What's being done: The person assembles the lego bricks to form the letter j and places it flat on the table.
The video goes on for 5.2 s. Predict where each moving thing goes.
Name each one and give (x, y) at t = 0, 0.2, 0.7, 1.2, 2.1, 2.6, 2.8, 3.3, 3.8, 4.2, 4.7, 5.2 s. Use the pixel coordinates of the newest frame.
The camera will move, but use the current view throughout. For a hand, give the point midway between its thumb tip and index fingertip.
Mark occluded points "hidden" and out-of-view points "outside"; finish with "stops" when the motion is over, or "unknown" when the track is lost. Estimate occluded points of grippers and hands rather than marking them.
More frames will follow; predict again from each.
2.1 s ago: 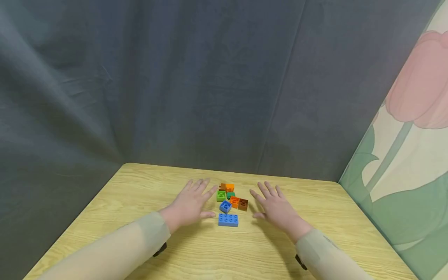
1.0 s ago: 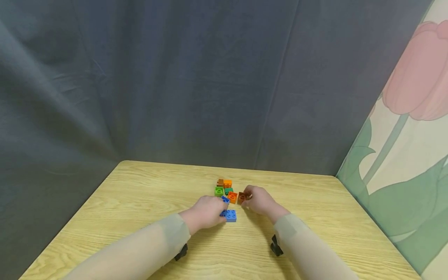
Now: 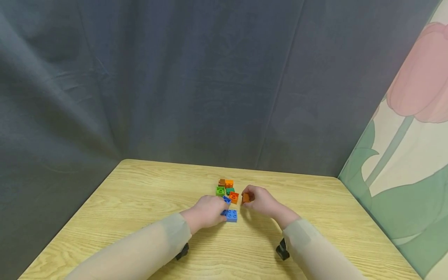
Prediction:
brown square brick: (246, 198) (245, 198) (241, 202) (239, 208) stops
small blue square brick: (227, 200) (227, 200) (227, 200) (227, 200) (227, 200) (227, 200) (227, 200) (227, 200) (226, 198) (223, 196) (224, 202) (220, 206)
left hand: (232, 218) (231, 218) (231, 217) (231, 218) (231, 218) (231, 217) (231, 214) (236, 200) (234, 197) (233, 196) (232, 202) (228, 207)
right hand: (248, 201) (247, 202) (243, 204) (239, 211) stops

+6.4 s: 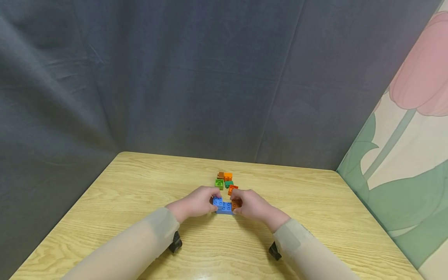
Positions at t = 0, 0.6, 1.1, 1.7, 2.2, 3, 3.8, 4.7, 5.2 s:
orange square brick: (232, 189) (232, 189) (232, 189) (232, 189) (232, 189) (232, 189) (233, 190) (244, 182) (242, 183)
left hand: (225, 205) (225, 205) (224, 206) (224, 207) (230, 212) stops
right hand: (237, 208) (237, 208) (237, 207) (236, 207) (237, 208) (242, 190) (239, 193) (247, 184) (244, 186)

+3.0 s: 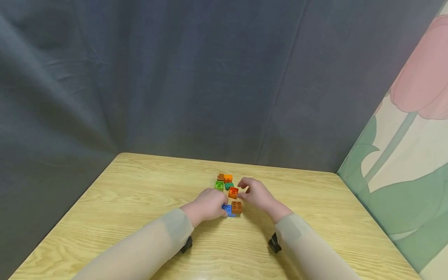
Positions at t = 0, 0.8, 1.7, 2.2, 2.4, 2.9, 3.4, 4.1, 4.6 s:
orange square brick: (233, 192) (233, 192) (244, 184) (242, 185) (243, 186) (241, 193) (238, 200) stops
right hand: (242, 192) (239, 195) (247, 186) (244, 188) (244, 188) (243, 195) (239, 200) (237, 203) (237, 204)

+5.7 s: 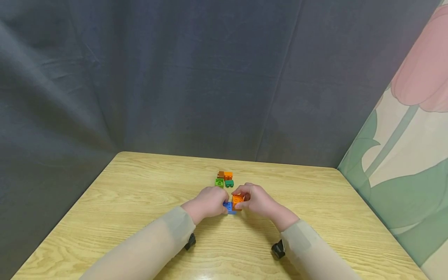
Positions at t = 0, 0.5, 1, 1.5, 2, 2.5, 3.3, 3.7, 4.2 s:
lime green square brick: (220, 183) (220, 183) (220, 183) (220, 183) (221, 183) (229, 189) (243, 190) (243, 185) (243, 184)
right hand: (238, 202) (238, 203) (239, 197) (236, 189) (228, 184) (236, 189) (246, 193) (245, 190) (244, 188)

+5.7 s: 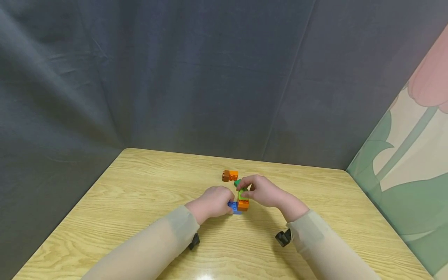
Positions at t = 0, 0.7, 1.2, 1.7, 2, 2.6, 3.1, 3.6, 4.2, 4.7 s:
right hand: (244, 194) (245, 197) (245, 196) (246, 196) (245, 196) (245, 196) (245, 197) (245, 196) (244, 187) (244, 175)

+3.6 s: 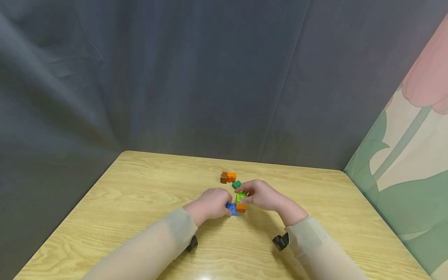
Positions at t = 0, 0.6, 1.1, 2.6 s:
right hand: (243, 197) (242, 188) (242, 177) (235, 178)

